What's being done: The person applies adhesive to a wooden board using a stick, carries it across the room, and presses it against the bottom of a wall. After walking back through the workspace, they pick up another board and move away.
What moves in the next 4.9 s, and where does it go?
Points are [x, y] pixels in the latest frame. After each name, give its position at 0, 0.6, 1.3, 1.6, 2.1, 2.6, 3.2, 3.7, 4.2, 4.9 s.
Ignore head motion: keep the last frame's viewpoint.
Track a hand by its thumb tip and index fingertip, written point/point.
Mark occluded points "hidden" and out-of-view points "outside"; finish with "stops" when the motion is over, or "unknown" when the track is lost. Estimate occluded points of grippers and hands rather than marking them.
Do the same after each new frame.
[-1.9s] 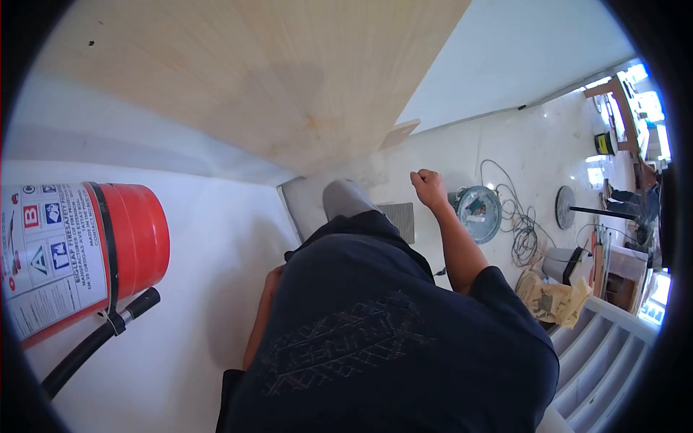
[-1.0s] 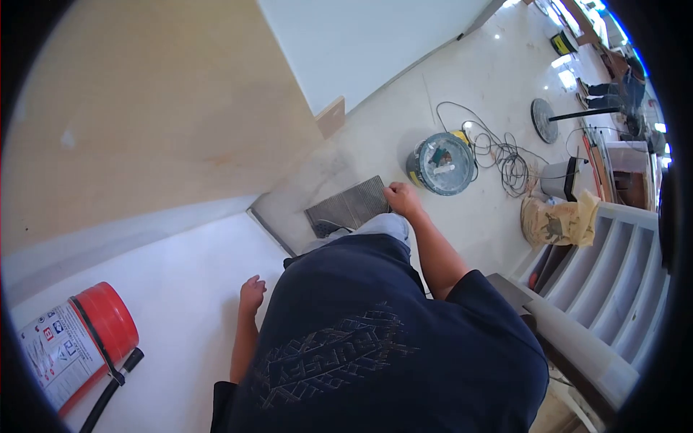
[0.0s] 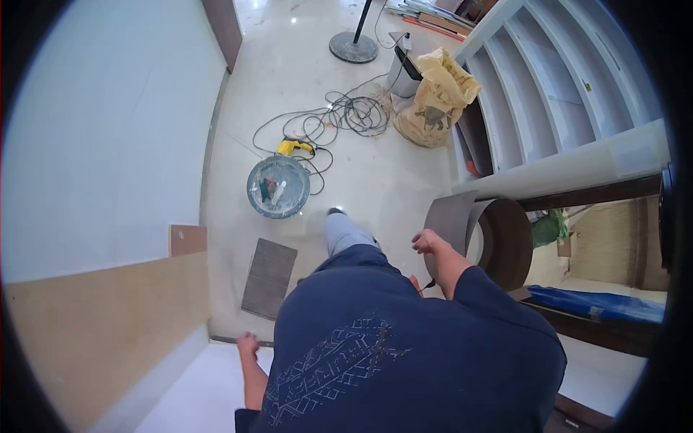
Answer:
left hand: [254, 335]/[252, 331] [329, 230]/[332, 245] [295, 71]/[294, 73] [323, 54]/[319, 58] [265, 83]/[262, 85] outside outside outside outside outside
right hand: [412, 244]/[411, 241] [432, 138]/[435, 148] [442, 139]/[446, 144] [426, 110]/[428, 110] [357, 6]/[356, 10] [348, 1]/[348, 3] outside outside outside outside

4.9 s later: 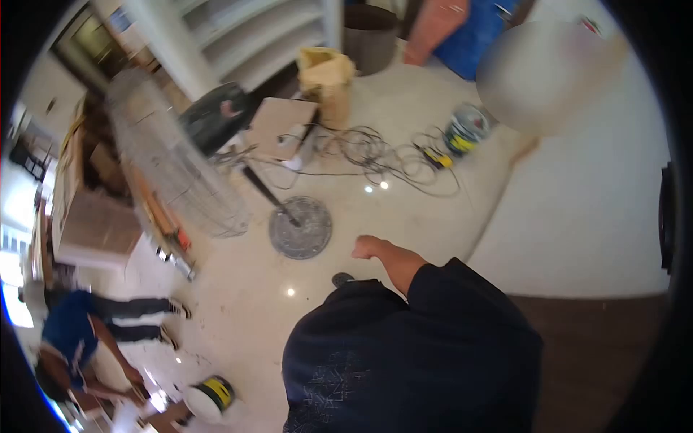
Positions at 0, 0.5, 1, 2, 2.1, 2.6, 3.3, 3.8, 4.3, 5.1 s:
left hand: [293, 366]/[294, 364] [250, 336]/[253, 334] [270, 340]/[271, 340] [312, 391]/[315, 390] [312, 394]/[315, 393] [334, 399]/[338, 399] [331, 414]/[333, 411] [367, 419]/[367, 415] outside [351, 428]/[356, 427]
right hand: [356, 254]/[366, 257] [407, 300]/[409, 300] [394, 292]/[397, 292] [306, 277]/[307, 275] [301, 287]/[303, 285] [305, 282]/[308, 280] [276, 332]/[277, 329] [247, 387]/[248, 385] [234, 407]/[235, 405] outside

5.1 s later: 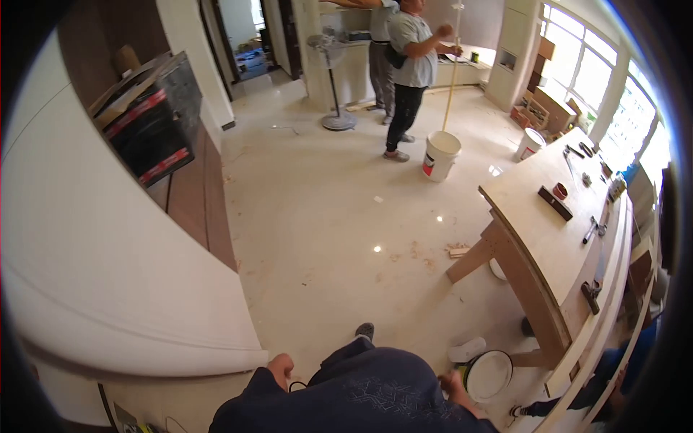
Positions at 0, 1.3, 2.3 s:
left hand: [288, 375]/[286, 370] [385, 212]/[384, 215] [467, 136]/[465, 139]
right hand: [437, 380]/[440, 381] [459, 182]/[458, 181] [495, 149]/[496, 150]

